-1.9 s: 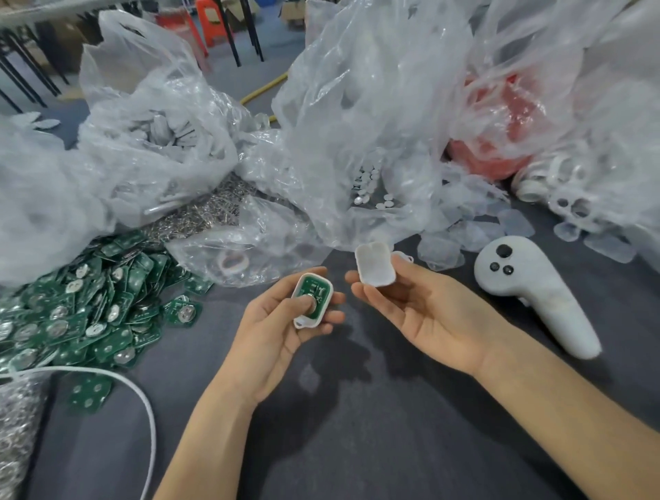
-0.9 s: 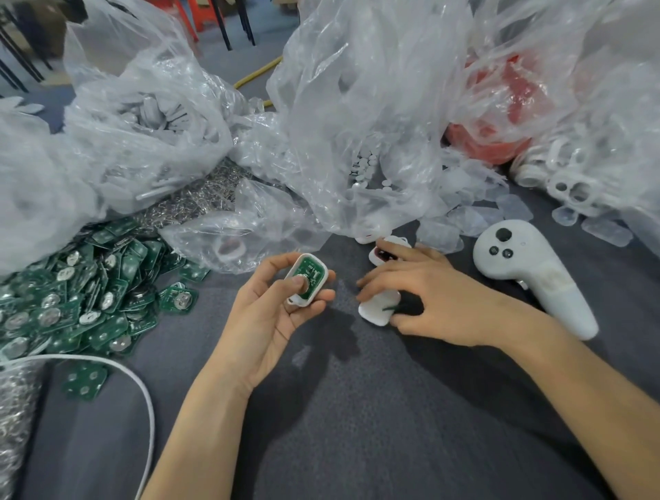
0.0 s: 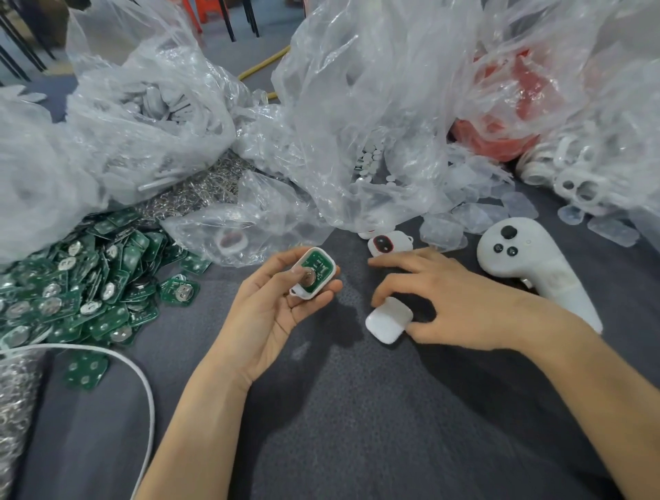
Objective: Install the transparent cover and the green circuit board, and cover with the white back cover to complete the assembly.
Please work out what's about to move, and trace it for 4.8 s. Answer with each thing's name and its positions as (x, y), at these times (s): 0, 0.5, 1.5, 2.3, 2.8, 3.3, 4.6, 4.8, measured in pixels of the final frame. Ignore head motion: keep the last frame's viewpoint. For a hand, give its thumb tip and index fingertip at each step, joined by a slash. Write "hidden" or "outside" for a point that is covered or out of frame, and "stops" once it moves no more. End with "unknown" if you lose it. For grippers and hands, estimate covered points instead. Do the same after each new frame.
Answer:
white device body with green circuit board: (313, 272) (342, 306) (344, 310) (350, 297) (352, 289) (350, 294) (346, 280) (343, 279)
white back cover: (389, 320) (364, 285) (348, 303) (350, 291) (352, 285) (350, 291) (355, 278) (358, 276)
left hand: (304, 274)/(317, 256) (326, 319)/(362, 285) (342, 311)/(363, 280) (344, 302)/(356, 273) (341, 282)/(355, 269) (335, 272)/(339, 296) (348, 277)/(372, 278) (346, 274)/(369, 269)
right hand: (399, 327)/(364, 305) (371, 307)/(356, 266) (357, 326)/(340, 284) (359, 279)/(354, 276) (360, 271)/(354, 283) (356, 276)/(353, 287) (341, 310)/(346, 247) (345, 303)/(353, 243)

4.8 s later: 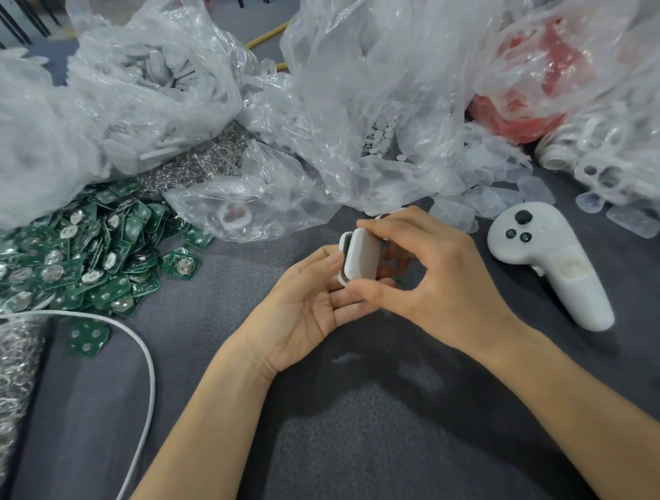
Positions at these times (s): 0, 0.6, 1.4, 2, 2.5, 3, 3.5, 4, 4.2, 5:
white device body with green circuit board: (348, 258) (356, 259) (354, 267) (356, 269) (356, 272) (359, 275) (359, 281) (356, 267) (359, 259) (352, 250)
white back cover: (363, 255) (392, 211) (364, 260) (356, 264) (356, 268) (359, 272) (359, 278) (355, 264) (359, 256) hidden
left hand: (351, 252)/(374, 249) (343, 248)/(380, 244) (353, 271)/(379, 245) (354, 276)/(377, 247) (355, 281)/(366, 252) (360, 280)/(365, 255) (382, 289)/(385, 235) (365, 269)/(366, 230) (364, 261)/(373, 266) (344, 257)/(352, 232)
right hand: (348, 282)/(359, 221) (378, 225)/(384, 190) (353, 284)/(360, 226) (346, 288)/(338, 236) (372, 247)/(363, 248) (373, 249)/(361, 247) (361, 251)/(356, 283) (363, 247)/(346, 235) (367, 245)/(353, 226) (364, 253)/(357, 228)

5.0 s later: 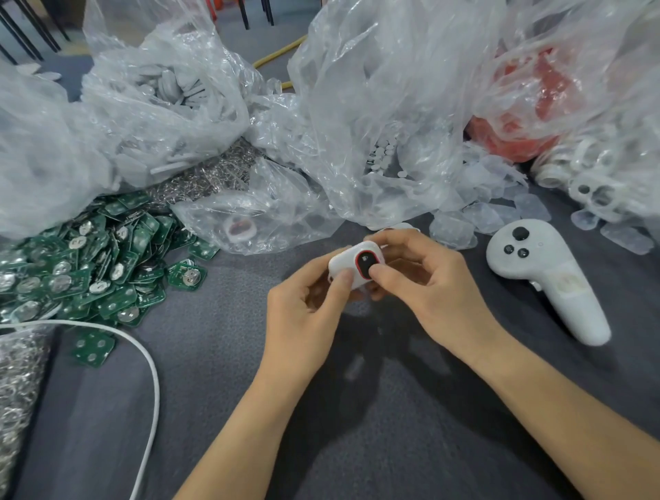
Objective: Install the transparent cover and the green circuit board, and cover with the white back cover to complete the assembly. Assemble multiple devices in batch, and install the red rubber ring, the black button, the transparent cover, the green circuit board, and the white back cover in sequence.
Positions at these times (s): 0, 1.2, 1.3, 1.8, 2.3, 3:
white device body with green circuit board: (356, 264) (367, 275) (367, 275) (403, 282) hidden hidden
assembled white device with red-ringed black button: (400, 229) (400, 229) (400, 229) (408, 241) (407, 252) (405, 269)
left hand: (349, 270)/(356, 247) (357, 285)/(368, 278) (358, 284)/(367, 279) (322, 272)/(345, 264) (374, 209)/(400, 202) (330, 165)/(364, 158)
right hand: (368, 267)/(361, 243) (365, 271)/(362, 267) (362, 272)/(360, 266) (363, 279)/(381, 222) (361, 248)/(371, 210) (385, 276)/(381, 255)

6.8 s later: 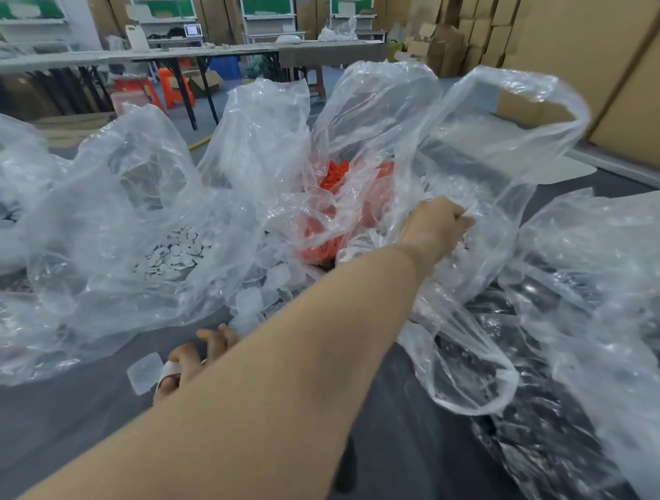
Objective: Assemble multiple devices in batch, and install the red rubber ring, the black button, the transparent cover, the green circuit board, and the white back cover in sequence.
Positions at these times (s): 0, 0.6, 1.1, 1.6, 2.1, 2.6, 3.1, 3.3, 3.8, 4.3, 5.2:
white front shell with holes: hidden hidden (121, 400) (79, 489) (79, 489) (79, 489) (130, 443) (126, 444) (122, 452) (128, 451) (129, 451)
red rubber ring: hidden hidden (56, 449) (86, 374) (92, 408) (124, 403) (124, 416) (129, 422) (121, 430) (128, 428) (127, 430)

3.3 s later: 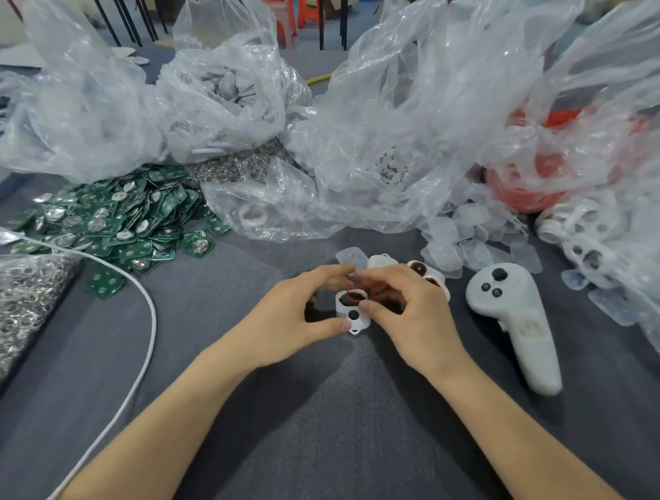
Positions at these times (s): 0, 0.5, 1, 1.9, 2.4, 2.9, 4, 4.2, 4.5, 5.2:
white front shell with holes: (353, 310) (350, 315) (352, 316) (352, 317) (353, 316) (349, 319) (349, 319) (347, 319) (346, 320) (334, 319)
red rubber ring: (356, 295) (349, 299) (352, 299) (351, 301) (350, 302) (348, 303) (349, 304) (347, 305) (349, 306) (346, 321)
left hand: (350, 321)/(358, 264) (338, 308)/(343, 301) (338, 307)/(343, 305) (338, 303)/(343, 303) (333, 301)/(347, 300) (333, 307)/(340, 308) (337, 308)/(342, 309) (335, 309)/(342, 305) (336, 310)/(340, 311) (350, 340)/(356, 303)
right hand: (359, 304)/(351, 275) (351, 308)/(346, 273) (354, 302)/(346, 286) (352, 302)/(345, 287) (356, 303)/(348, 289) (349, 305)/(342, 292) (349, 307)/(344, 297) (353, 311)/(346, 290) (366, 309)/(356, 302) (345, 334)/(345, 326)

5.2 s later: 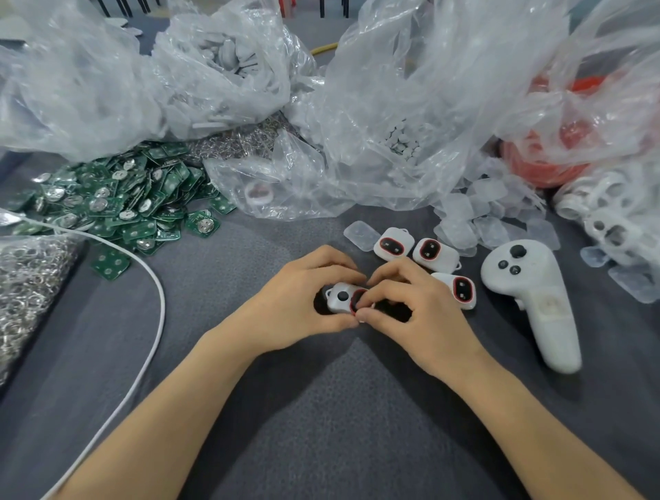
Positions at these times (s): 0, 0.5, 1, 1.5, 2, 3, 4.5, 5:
left hand: (363, 320)/(368, 283) (348, 313)/(367, 287) (350, 313)/(368, 285) (358, 315)/(367, 285) (358, 309)/(366, 278) (357, 306)/(365, 264) (361, 308)/(357, 292) (360, 308)/(358, 296)
right hand: (358, 313)/(358, 306) (355, 306)/(359, 308) (357, 300)/(361, 307) (363, 307)/(367, 310) (369, 296)/(371, 279) (359, 300)/(363, 250) (359, 303)/(352, 277) (368, 304)/(352, 277)

